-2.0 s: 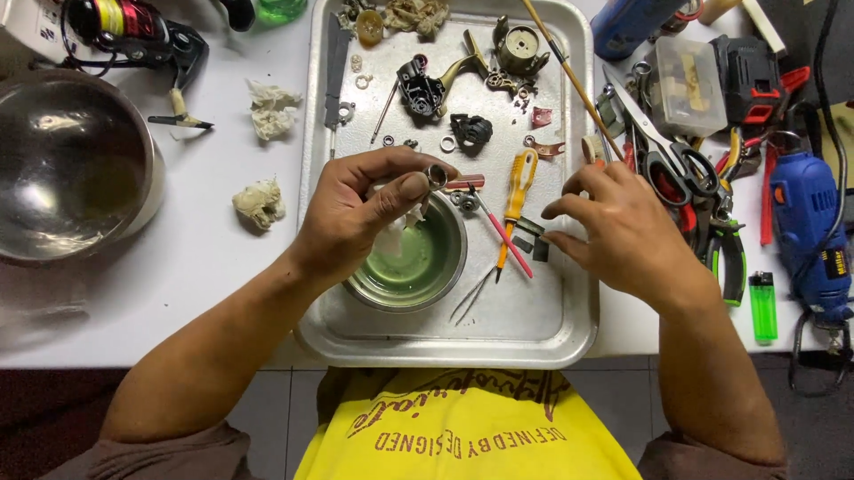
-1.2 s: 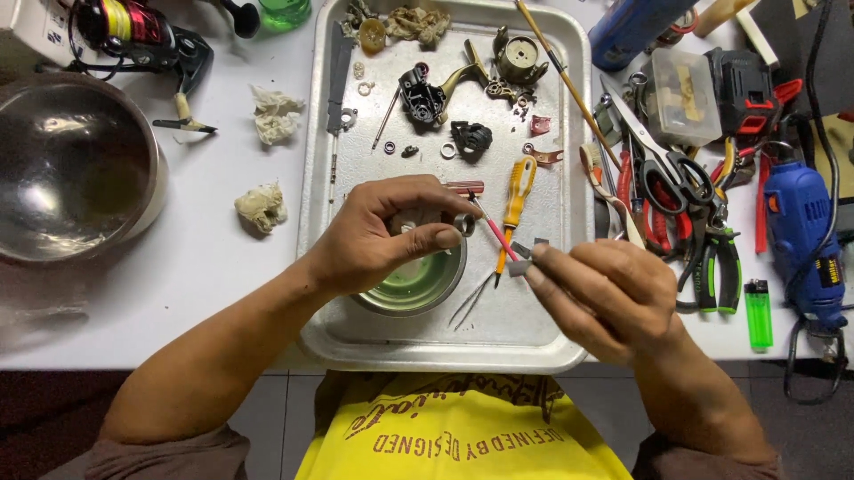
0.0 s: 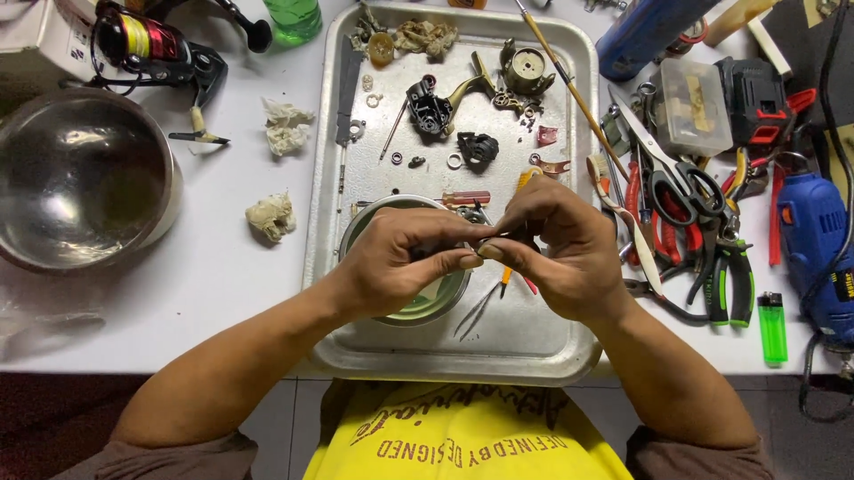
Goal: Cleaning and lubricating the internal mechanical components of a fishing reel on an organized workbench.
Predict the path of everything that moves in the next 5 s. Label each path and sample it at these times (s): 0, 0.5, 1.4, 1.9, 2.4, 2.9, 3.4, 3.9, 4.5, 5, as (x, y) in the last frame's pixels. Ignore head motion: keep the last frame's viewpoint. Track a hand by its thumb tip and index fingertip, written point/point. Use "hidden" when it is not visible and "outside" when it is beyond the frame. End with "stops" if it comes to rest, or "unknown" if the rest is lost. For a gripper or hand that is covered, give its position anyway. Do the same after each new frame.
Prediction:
small metal ring bearing: (471, 248) (481, 242) (472, 213) (485, 235) (480, 239) stops
small gray sandpaper piece: (483, 241) (493, 230) (514, 197) (493, 231) (493, 228) (493, 226) (494, 224) hidden hidden hidden
white tissue: hidden hidden (420, 261) (432, 278) (434, 279) (433, 268) (432, 258) (431, 248) (434, 254) hidden
left hand: (476, 263)/(491, 233) (473, 250)/(487, 228) (464, 222)/(476, 210) (473, 241)/(485, 237) (470, 241)/(479, 243) (472, 246)/(477, 247) (464, 235)/(472, 240) (472, 248)/(475, 234) stops
right hand: (491, 251)/(503, 226) (487, 237)/(504, 214) (521, 207)/(507, 174) (501, 229)/(496, 219) (485, 237)/(479, 222) (491, 240)/(484, 235) (507, 222)/(494, 215) (480, 231)/(479, 217) (475, 237)/(488, 226) (477, 242)/(493, 232)

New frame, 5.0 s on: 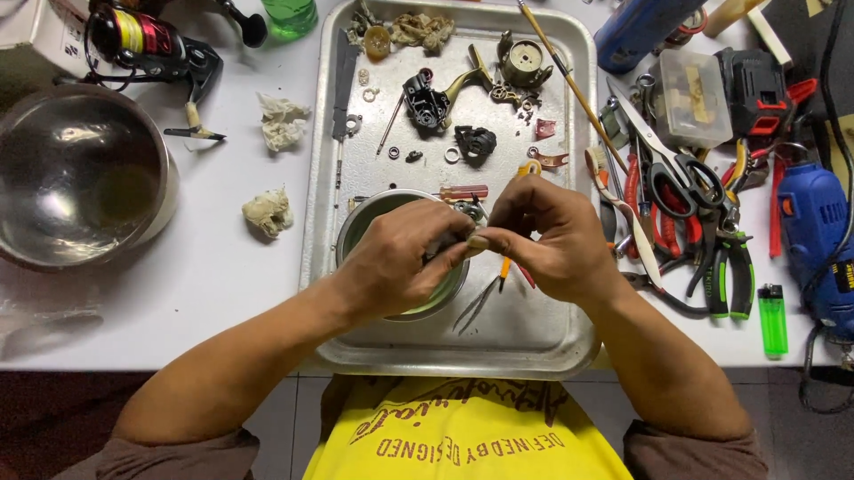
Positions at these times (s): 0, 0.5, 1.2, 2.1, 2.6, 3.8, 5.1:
small gray sandpaper piece: hidden hidden hidden hidden (513, 212) (484, 228) (511, 206)
white tissue: hidden hidden hidden hidden (421, 240) (452, 252) (450, 252)
left hand: (466, 246)/(473, 233) (470, 247)/(477, 233) (471, 248)/(476, 236) (472, 247)/(476, 235) (466, 245)/(470, 233) (462, 234)/(466, 238) (459, 230)/(469, 234)
right hand: (474, 235)/(490, 225) (472, 236)/(485, 222) (481, 229)/(487, 222) (477, 237)/(497, 230) (511, 213)/(525, 205) (485, 228)/(492, 224) (512, 209)/(512, 210)

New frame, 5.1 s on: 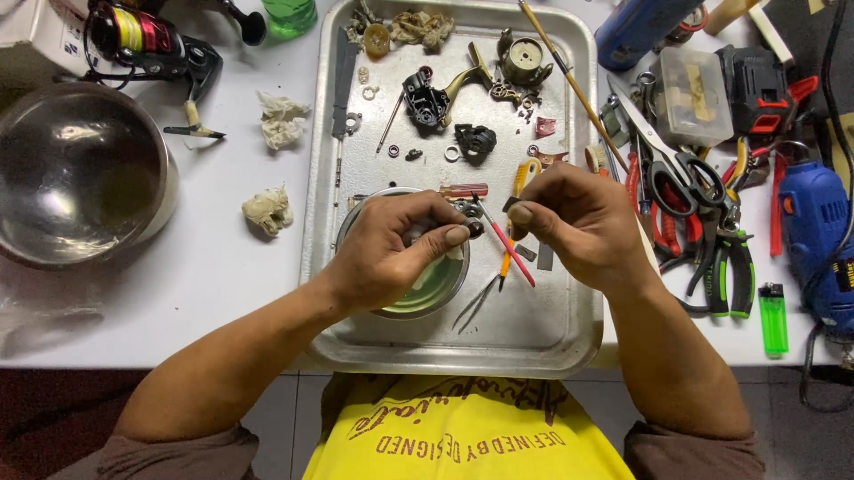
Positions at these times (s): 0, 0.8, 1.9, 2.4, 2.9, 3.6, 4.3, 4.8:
small gray sandpaper piece: (511, 204) (481, 218) hidden (489, 225) hidden hidden hidden hidden
white tissue: (450, 251) (450, 255) (450, 254) (427, 240) (443, 251) (449, 253) stops
right hand: (512, 208)/(512, 208) (485, 220)/(479, 239) (481, 227)/(469, 241) (495, 222)/(490, 240) (480, 224)/(482, 248) (479, 223)/(477, 247) stops

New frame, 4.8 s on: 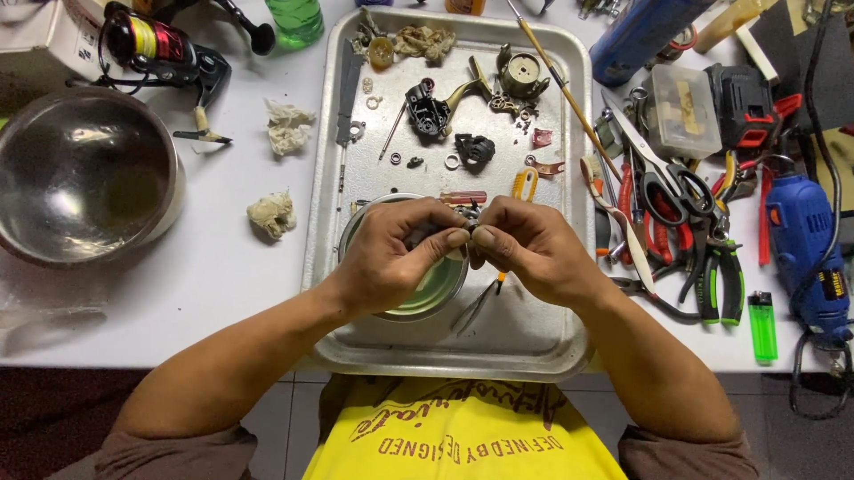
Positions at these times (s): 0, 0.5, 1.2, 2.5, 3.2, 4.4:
small metal ring bearing: (470, 231) (471, 233) (472, 235) (467, 216) (472, 252) (476, 252)
white tissue: (452, 255) (455, 258) (455, 261) (428, 249) (437, 271) (430, 276)
left hand: (465, 232)/(473, 237) (469, 240)/(478, 245) (470, 239)/(478, 244) (458, 217)/(467, 219) (471, 252)/(477, 260) (470, 251)/(472, 256)
right hand: (477, 230)/(473, 251) (476, 231)/(477, 256) (479, 230)/(477, 249) (508, 204)/(490, 236) (479, 251)/(477, 276) (471, 258)/(483, 267)

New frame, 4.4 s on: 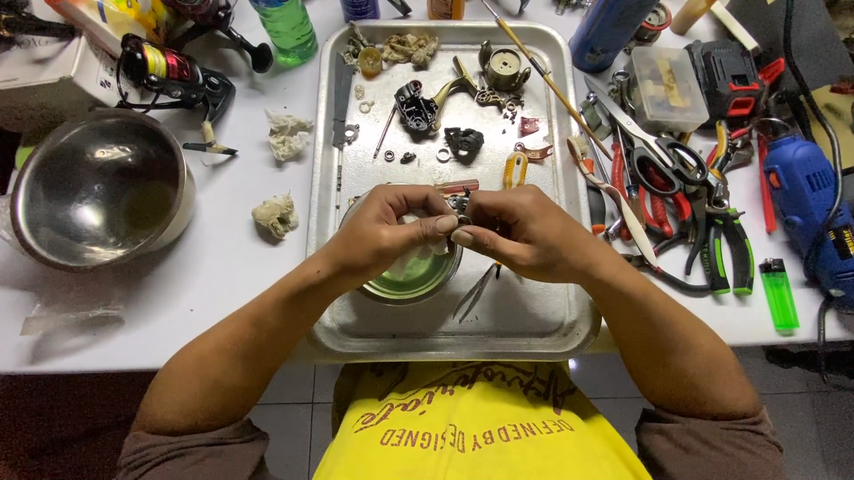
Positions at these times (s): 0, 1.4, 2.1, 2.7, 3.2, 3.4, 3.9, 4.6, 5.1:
small metal ring bearing: (462, 223) (462, 223) (462, 225) (452, 203) (457, 205) (459, 207) (457, 209) (457, 203) (459, 211)
white tissue: (419, 249) (421, 250) (420, 251) (408, 236) (412, 240) stops
left hand: (455, 221)/(458, 228) (457, 224)/(459, 231) (458, 226)/(460, 234) (445, 193)/(448, 209) (452, 205)/(455, 212) (452, 208)/(456, 216) (453, 209)/(457, 216) (447, 201)/(452, 214) (455, 211)/(462, 219)
right hand: (457, 229)/(471, 240) (459, 228)/(470, 244) (466, 225)/(475, 249) (486, 190)/(481, 222) (458, 216)/(470, 229) (456, 215)/(461, 234) (462, 212)/(469, 228) (471, 194)/(474, 226) (453, 217)/(468, 233)

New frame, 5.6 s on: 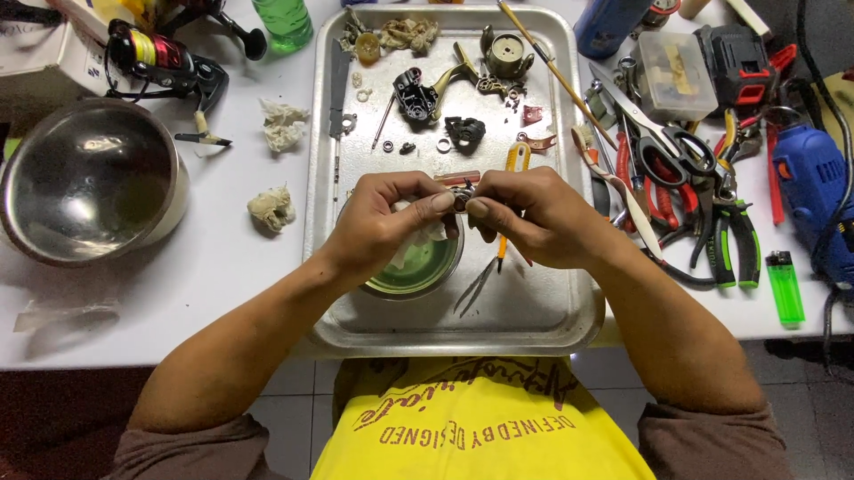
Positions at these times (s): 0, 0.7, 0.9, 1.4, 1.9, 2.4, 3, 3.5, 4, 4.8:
small metal ring bearing: (460, 199) (458, 192) (461, 196) (463, 203) (460, 191) (462, 202) (462, 204) (466, 211) (470, 216) (452, 188)
white tissue: (415, 236) (413, 233) (413, 236) (416, 241) (425, 230) (439, 236) (441, 235) (445, 242) (447, 245) (417, 230)
left hand: (455, 199)/(463, 210) (448, 186)/(459, 196) (452, 194)/(465, 205) (457, 205)/(466, 219) (454, 196)/(464, 206) (458, 204)/(465, 214) (455, 204)/(462, 215) (458, 214)/(459, 228) (458, 216)/(459, 235) (446, 184)/(455, 202)
right hand: (472, 201)/(472, 223) (461, 202)/(457, 170) (466, 202)/(455, 178) (473, 203)/(459, 183) (465, 207)/(457, 166) (471, 196)/(458, 185) (468, 209)/(468, 193) (467, 223)/(462, 203) (466, 232)/(466, 210) (479, 194)/(474, 184)

